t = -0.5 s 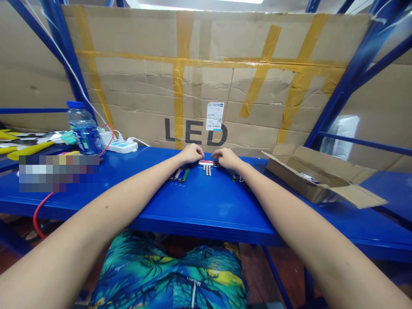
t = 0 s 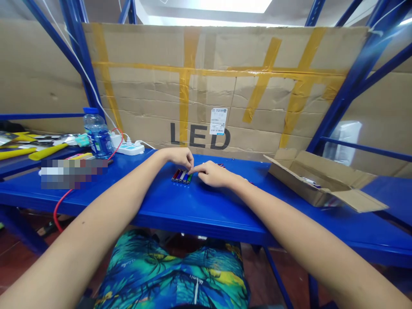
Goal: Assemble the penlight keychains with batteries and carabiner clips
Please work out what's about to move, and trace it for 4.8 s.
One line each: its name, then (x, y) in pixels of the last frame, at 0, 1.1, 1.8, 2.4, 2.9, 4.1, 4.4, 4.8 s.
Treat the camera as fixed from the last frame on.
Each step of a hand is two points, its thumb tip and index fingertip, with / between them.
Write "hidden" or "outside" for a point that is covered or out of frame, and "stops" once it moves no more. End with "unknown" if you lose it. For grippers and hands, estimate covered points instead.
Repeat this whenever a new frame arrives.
green penlight: (190, 178) (221, 165) (218, 167) (217, 167) (217, 164) stops
left hand: (189, 169)/(190, 171) (210, 173)/(211, 173) (209, 176)/(211, 178) (203, 177)/(204, 178) (216, 160)/(218, 162) (216, 159)/(219, 156) (215, 160)/(218, 157) (211, 164)/(214, 164)
right hand: (200, 174)/(187, 177) (226, 171)/(223, 170) (223, 173)/(221, 173) (221, 174)/(218, 174) (218, 167)/(215, 166) (215, 162)/(218, 164) (215, 161)/(220, 164) (220, 166)/(216, 163)

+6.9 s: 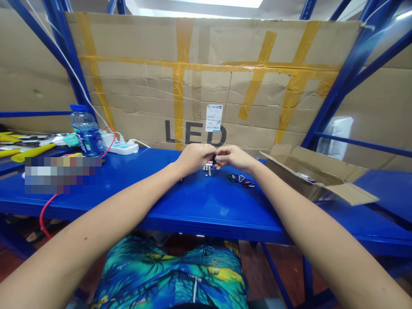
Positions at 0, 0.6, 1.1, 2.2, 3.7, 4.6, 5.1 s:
green penlight: (214, 160) (217, 157) (216, 157) (214, 155) (209, 149) (209, 152) (208, 152)
left hand: (213, 154)/(217, 157) (208, 173)/(209, 174) (204, 175)/(204, 177) (212, 156)/(214, 153) (210, 150)/(212, 150) (207, 154)/(209, 153) (208, 152)/(207, 155)
right hand: (213, 160)/(214, 159) (216, 160)/(214, 152) (216, 157)/(218, 150) (211, 160)/(212, 158) (213, 147)/(214, 151) (211, 152)/(214, 155) (210, 152)/(214, 155)

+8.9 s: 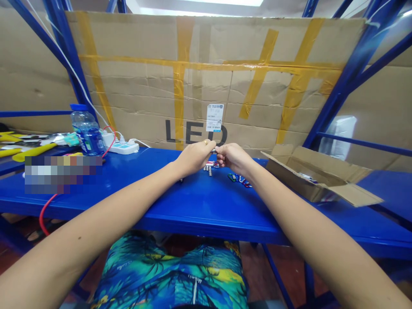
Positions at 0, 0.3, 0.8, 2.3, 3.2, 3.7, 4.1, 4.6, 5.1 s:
green carabiner clip: (232, 177) (232, 177) (232, 177) (232, 177) (232, 177) (232, 177) (232, 177) (229, 176) (226, 170)
right hand: (213, 150)/(219, 153) (215, 147)/(220, 153) (215, 155)/(219, 152) (212, 145)/(219, 151) (211, 142)/(220, 148) (211, 146)/(219, 150) (212, 149)/(218, 152) (228, 178)/(231, 174) (216, 169)/(225, 170)

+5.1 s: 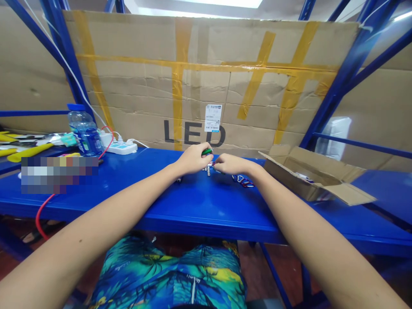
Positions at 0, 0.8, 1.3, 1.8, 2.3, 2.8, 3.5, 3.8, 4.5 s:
green carabiner clip: (224, 170) (216, 154) (214, 150) (216, 149) (215, 146) (213, 146) (213, 149) stops
left hand: (211, 156)/(211, 155) (212, 153)/(209, 156) (213, 155)/(211, 152) (214, 155)/(213, 154) (212, 152)/(212, 150) (209, 149)/(211, 147) (211, 152)/(215, 150) (210, 153)/(215, 151) (210, 153)/(216, 148)
right hand: (215, 169)/(223, 170) (215, 154)/(218, 158) (217, 155)/(212, 157) (215, 148)/(214, 148) (213, 149)/(217, 149) (214, 151)/(212, 152) (213, 149)/(205, 149) (213, 153)/(209, 157) (214, 152)/(209, 152)

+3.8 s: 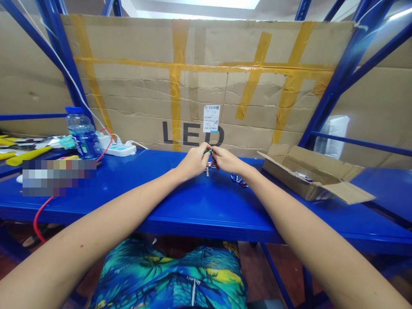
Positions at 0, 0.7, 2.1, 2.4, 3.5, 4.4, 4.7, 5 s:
left hand: (209, 154)/(214, 152) (209, 153)/(214, 148) (211, 156)/(215, 143) (190, 126)/(204, 137) (188, 127)/(205, 139) (189, 128)/(205, 140) (191, 128)/(206, 142) (193, 130)/(207, 144)
right hand: (212, 154)/(208, 157) (212, 153)/(208, 153) (211, 154)/(216, 160) (214, 153)/(217, 156) (214, 152)/(215, 157) stops

